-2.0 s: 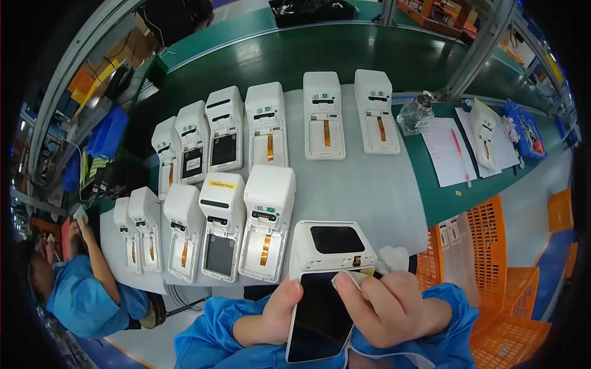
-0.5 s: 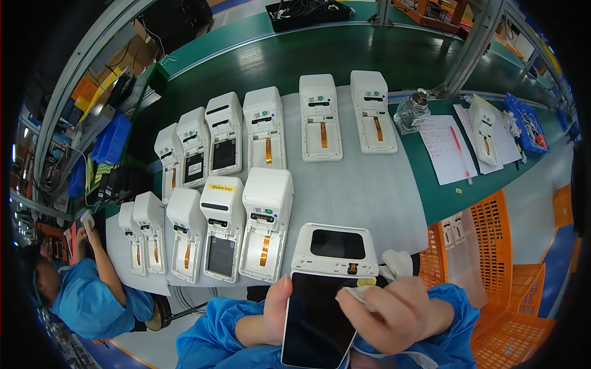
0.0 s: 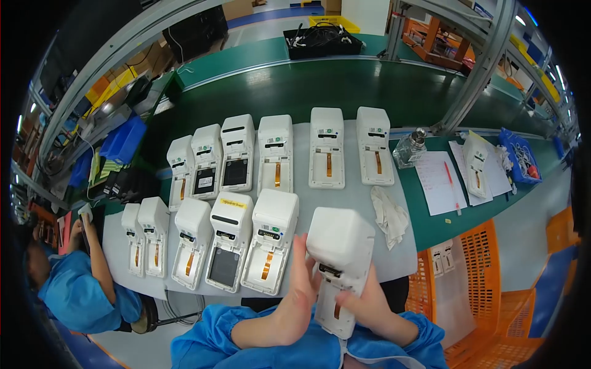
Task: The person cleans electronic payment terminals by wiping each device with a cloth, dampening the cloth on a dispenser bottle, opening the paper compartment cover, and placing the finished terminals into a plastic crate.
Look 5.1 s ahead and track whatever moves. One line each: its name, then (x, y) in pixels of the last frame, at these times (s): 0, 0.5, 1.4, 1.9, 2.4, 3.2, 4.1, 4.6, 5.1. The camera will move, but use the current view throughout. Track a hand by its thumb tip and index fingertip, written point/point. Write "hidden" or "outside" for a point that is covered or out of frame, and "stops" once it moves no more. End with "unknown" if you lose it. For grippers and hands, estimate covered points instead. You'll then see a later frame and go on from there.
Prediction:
white payment terminal: (339, 268) (333, 292) (330, 302) (336, 304) (340, 303) (335, 269) hidden hidden hidden
left hand: (284, 280)/(299, 236) (307, 259)/(345, 258) (277, 267)/(340, 244) (283, 271)/(347, 251) (290, 271)/(353, 253) (377, 263)/(361, 220) unknown
right hand: (338, 299)/(345, 248) (343, 280)/(366, 240) (325, 360)/(326, 353) (328, 361)/(326, 353) (335, 360)/(331, 347) (410, 273)/(394, 249) unknown

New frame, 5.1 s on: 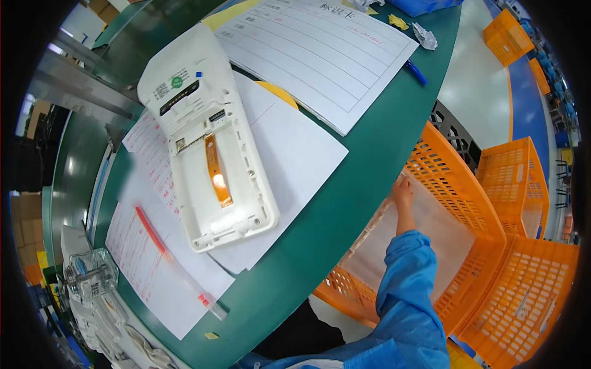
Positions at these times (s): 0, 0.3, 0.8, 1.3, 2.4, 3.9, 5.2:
white wiping cloth: (148, 349) (148, 349) (148, 349) (148, 349) (148, 349) hidden outside
right hand: (394, 179)/(407, 178) (395, 187)/(395, 184) (370, 316)/(367, 303) outside outside unknown

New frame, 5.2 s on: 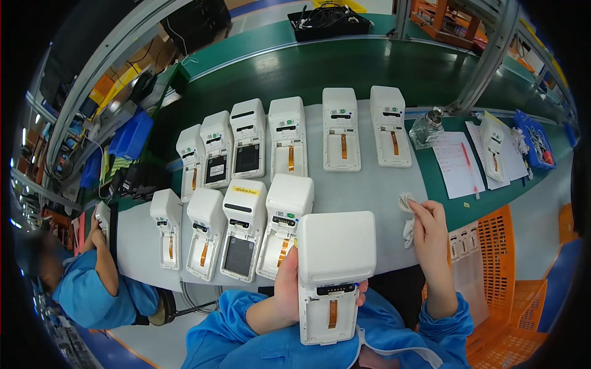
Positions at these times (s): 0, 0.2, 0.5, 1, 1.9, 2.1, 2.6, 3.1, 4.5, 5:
white payment terminal: (332, 275) (331, 272) (320, 262) (334, 245) (368, 267) (335, 258) (355, 284) (347, 289) (357, 296) (362, 303)
left hand: (293, 242)/(356, 237) (288, 241)/(352, 235) (277, 229)/(346, 224) (295, 273)/(318, 223) (344, 301)/(312, 224) (296, 258)/(339, 233) (331, 270)/(371, 259) (293, 250)/(367, 246) (306, 251)/(378, 255) (322, 256)/(368, 257)
right hand: (419, 220)/(413, 204) (410, 228)/(421, 200) (360, 317)/(384, 260) (321, 316)/(353, 242) (418, 319)/(342, 294) (335, 312)/(364, 254) (377, 262)/(377, 247) (345, 346)/(337, 353) (353, 345)/(346, 358) (388, 319)/(393, 240)

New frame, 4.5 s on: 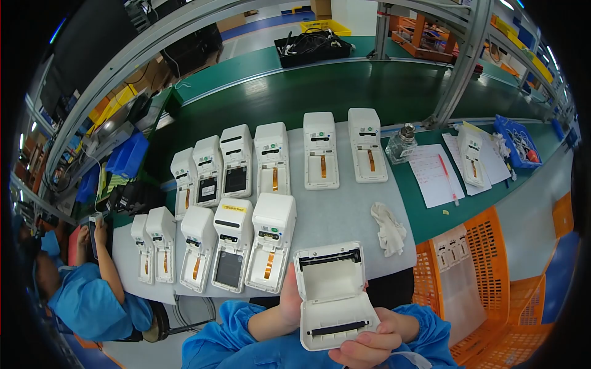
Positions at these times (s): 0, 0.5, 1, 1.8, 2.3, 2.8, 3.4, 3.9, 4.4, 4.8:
white payment terminal: (333, 295) (337, 303) (429, 280) (441, 299) (426, 304) (429, 304) (435, 298) (428, 295) stops
left hand: (286, 257)/(353, 260) (302, 262)/(347, 264) (434, 279)/(433, 281) (377, 227)/(373, 225) (357, 220)/(356, 227) (368, 217)/(367, 224) stops
right hand: (332, 340)/(325, 352) (362, 314)/(362, 243) (421, 312)/(444, 243) (458, 306)/(450, 306) (444, 310)/(434, 312) (446, 307)/(441, 312) (423, 292)/(430, 279) (419, 293)/(432, 286) (421, 293)/(429, 286) (430, 291)/(432, 294)

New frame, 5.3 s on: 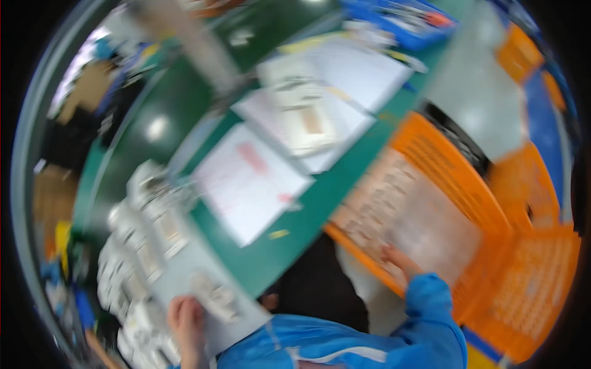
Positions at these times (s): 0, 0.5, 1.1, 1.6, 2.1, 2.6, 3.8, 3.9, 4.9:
white wiping cloth: (215, 297) (215, 297) (215, 297) (215, 297) (215, 297) (204, 292) (198, 354) (196, 356) (197, 351)
white payment terminal: hidden outside (127, 364) outside outside outside outside outside outside
left hand: (188, 299)/(191, 301) (123, 353)/(122, 351) (134, 358)/(127, 359) outside outside/(159, 344) (158, 347)/(176, 342) (156, 353)/(173, 349) (158, 354)/(177, 350) (159, 356)/(181, 356)
right hand: (381, 251)/(383, 246) (398, 222)/(398, 222) (329, 313)/(333, 299) unknown

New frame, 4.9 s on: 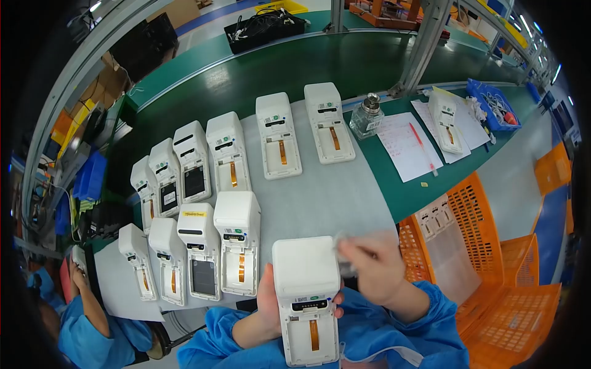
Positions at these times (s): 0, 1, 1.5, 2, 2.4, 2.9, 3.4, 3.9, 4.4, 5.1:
white wiping cloth: (344, 254) (331, 279) (349, 280) (323, 283) (329, 280) (359, 274) (334, 276) (321, 282) (336, 296) (360, 283)
left hand: (264, 258)/(328, 255) (283, 264)/(321, 260) (276, 264)/(318, 257) (288, 264)/(325, 261) (289, 267)/(324, 263) (279, 265)/(327, 263) (285, 266)/(324, 261) (289, 267)/(327, 264) (294, 267)/(328, 262) (284, 272)/(325, 269)
right hand: (347, 264)/(342, 250) (330, 306)/(319, 290) (344, 297)/(339, 282) (323, 309)/(312, 289) (329, 306)/(321, 287) (364, 279)/(360, 267) (343, 293)/(330, 282) (327, 305)/(315, 292) (323, 298)/(324, 293) (344, 289)/(352, 280)

